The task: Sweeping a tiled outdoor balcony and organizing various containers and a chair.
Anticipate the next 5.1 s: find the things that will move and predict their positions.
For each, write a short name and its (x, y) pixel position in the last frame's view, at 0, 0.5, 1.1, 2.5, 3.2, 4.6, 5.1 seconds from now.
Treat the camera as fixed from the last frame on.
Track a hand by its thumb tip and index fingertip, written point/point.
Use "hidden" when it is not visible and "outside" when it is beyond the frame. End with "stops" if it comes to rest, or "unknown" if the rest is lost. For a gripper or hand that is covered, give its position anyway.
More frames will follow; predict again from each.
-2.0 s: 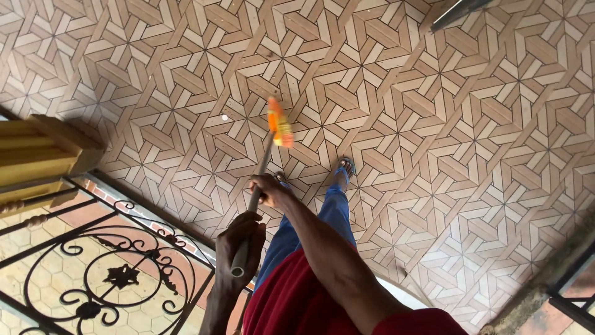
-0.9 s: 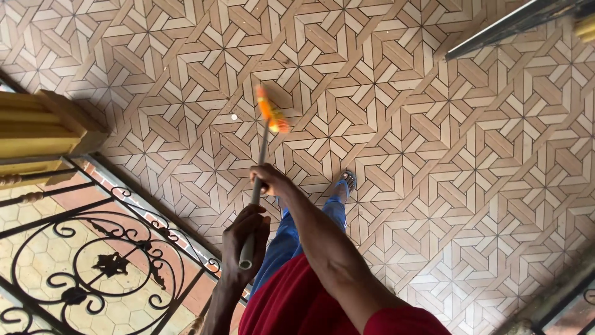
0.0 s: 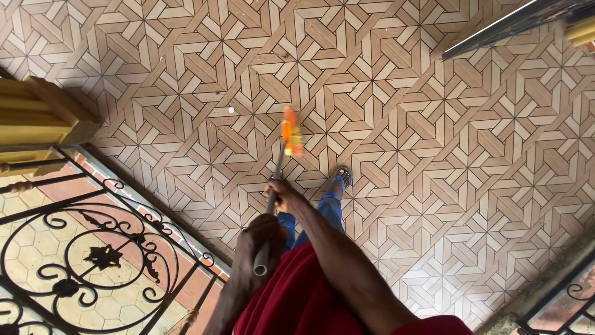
orange broom with grey handle: (280, 163) (296, 168) (235, 174) (468, 214) (490, 89) (577, 62) outside
left hand: (284, 239)/(278, 241) (284, 247)/(270, 263) (252, 235)/(241, 254) (504, 233)/(495, 232) (513, 77)/(509, 77) outside outside
right hand: (266, 186)/(269, 190) (277, 195)/(282, 195) (232, 194)/(236, 196) (412, 212)/(418, 207) (434, 105)/(436, 113) (499, 93)/(504, 99) (500, 52)/(504, 61)

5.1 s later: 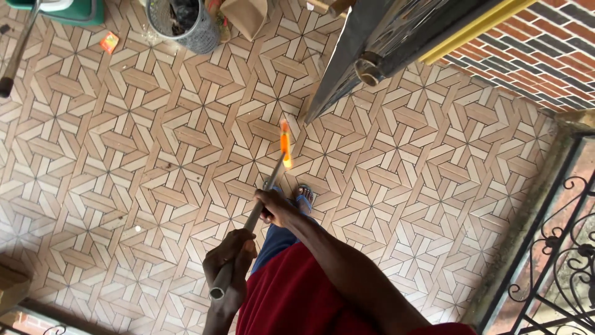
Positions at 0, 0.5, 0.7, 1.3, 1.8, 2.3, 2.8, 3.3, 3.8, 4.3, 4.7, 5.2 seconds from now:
orange broom with grey handle: (274, 175) (255, 177) (240, 167) (208, 81) outside outside outside outside outside (393, 21) (429, 122) (360, 100)
black wrought-iron door: (372, 47) (372, 47) (376, 2) outside outside outside outside outside outside stops
left hand: (251, 242)/(252, 249) (227, 174)/(230, 202) (219, 161)/(224, 185) (179, 75)/(186, 110) outside outside outside outside outside outside (426, 88)/(421, 100) (323, 91)/(332, 111)
right hand: (254, 196)/(260, 203) (385, 83)/(407, 53) (384, 52)/(382, 40) outside outside outside outside outside outside (367, 54)/(359, 61) (395, 137)/(391, 143) (325, 124)/(325, 129)

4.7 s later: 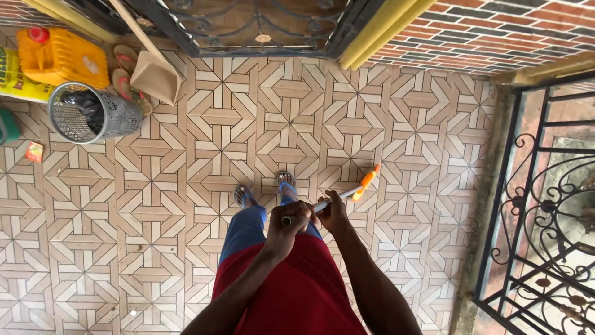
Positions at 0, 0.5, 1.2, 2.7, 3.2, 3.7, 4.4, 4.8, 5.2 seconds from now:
orange broom with grey handle: (342, 195) (272, 192) (204, 266) (294, 238) (360, 169) (333, 81) (295, 72) (290, 82) (231, 104)
left hand: (308, 211)/(307, 224) (214, 242)/(232, 252) outside (240, 306)/(249, 313) (337, 174)/(335, 188) (299, 96)/(308, 106) (212, 111)/(224, 128) (233, 122)/(242, 133) (187, 188)/(201, 181)
right hand: (327, 192)/(326, 198) (258, 201)/(260, 205) (212, 260)/(215, 265) (287, 224)/(288, 228) (337, 173)/(338, 177) (307, 105)/(310, 113) (270, 106)/(272, 113) (273, 115)/(276, 118) (224, 146)/(231, 151)

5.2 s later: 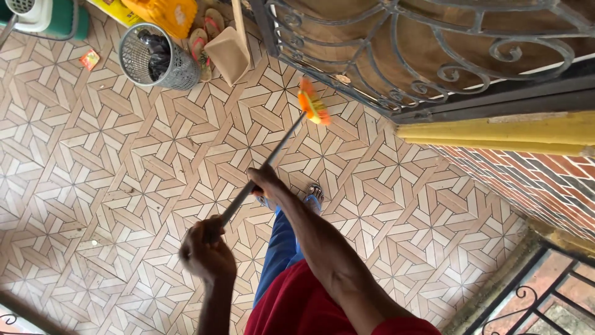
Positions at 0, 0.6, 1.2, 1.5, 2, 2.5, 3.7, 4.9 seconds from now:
orange broom with grey handle: (276, 151) (337, 195) (292, 192) (341, 218) (235, 190) (316, 198) (156, 113) (196, 176)
left hand: (194, 226)/(210, 226) (275, 228)/(277, 240) (194, 264)/(202, 288) (290, 244)/(295, 257) (173, 256)/(186, 272) (251, 224)/(259, 239) (63, 193)/(87, 198) (116, 263)/(137, 261)
right hand: (249, 174)/(252, 182) (314, 199)/(315, 206) (263, 203)/(265, 208) (325, 215)/(324, 222) (222, 202)/(224, 208) (305, 195)/(304, 203) (170, 148)/(175, 155) (214, 185)/(218, 191)

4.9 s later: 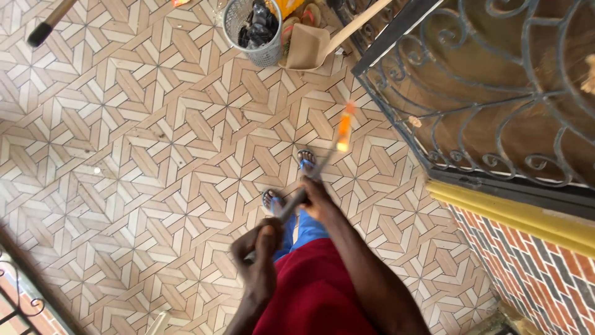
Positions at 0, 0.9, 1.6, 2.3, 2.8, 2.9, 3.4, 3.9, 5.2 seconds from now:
orange broom with grey handle: (319, 169) (245, 179) (240, 190) (268, 163) (223, 119) (197, 110) (172, 60) (242, 13) outside
beige long-handled dustpan: (324, 45) (324, 45) (324, 45) (324, 45) (324, 45) (324, 45) (324, 45) (324, 45) (354, 36)
left hand: (269, 228)/(280, 233) (201, 276)/(213, 282) (175, 245)/(188, 261) (178, 208)/(196, 218) (154, 133)/(163, 155) (130, 122)/(139, 146) (108, 9)/(91, 25) outside outside
right hand: (303, 179)/(302, 185) (238, 192)/(239, 200) (228, 199)/(231, 205) (253, 172)/(254, 175) (216, 130)/(219, 136) (190, 128)/(193, 132) (168, 57)/(166, 51) (226, 15)/outside outside

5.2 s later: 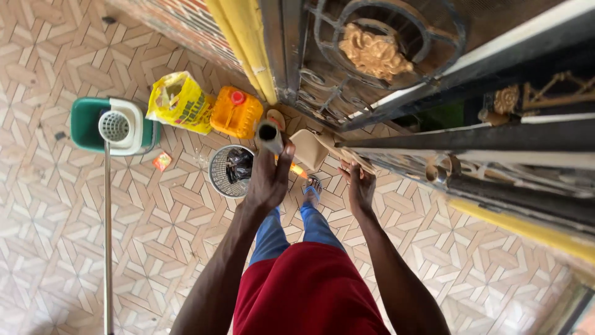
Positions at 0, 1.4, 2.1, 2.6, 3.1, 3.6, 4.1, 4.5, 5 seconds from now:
orange broom with grey handle: (281, 154) (321, 119) (321, 117) (316, 112) stops
beige long-handled dustpan: (327, 149) (344, 221) (341, 204) (373, 240) (444, 292) (492, 311) outside outside outside
left hand: (290, 147)/(288, 146) (346, 94)/(341, 92) (329, 147)/(322, 127) (415, 311)/(432, 295) outside outside outside outside outside
right hand: (354, 162)/(351, 154) (368, 223)/(362, 223) (371, 223)/(366, 217) (427, 302)/(419, 293) outside outside outside outside outside

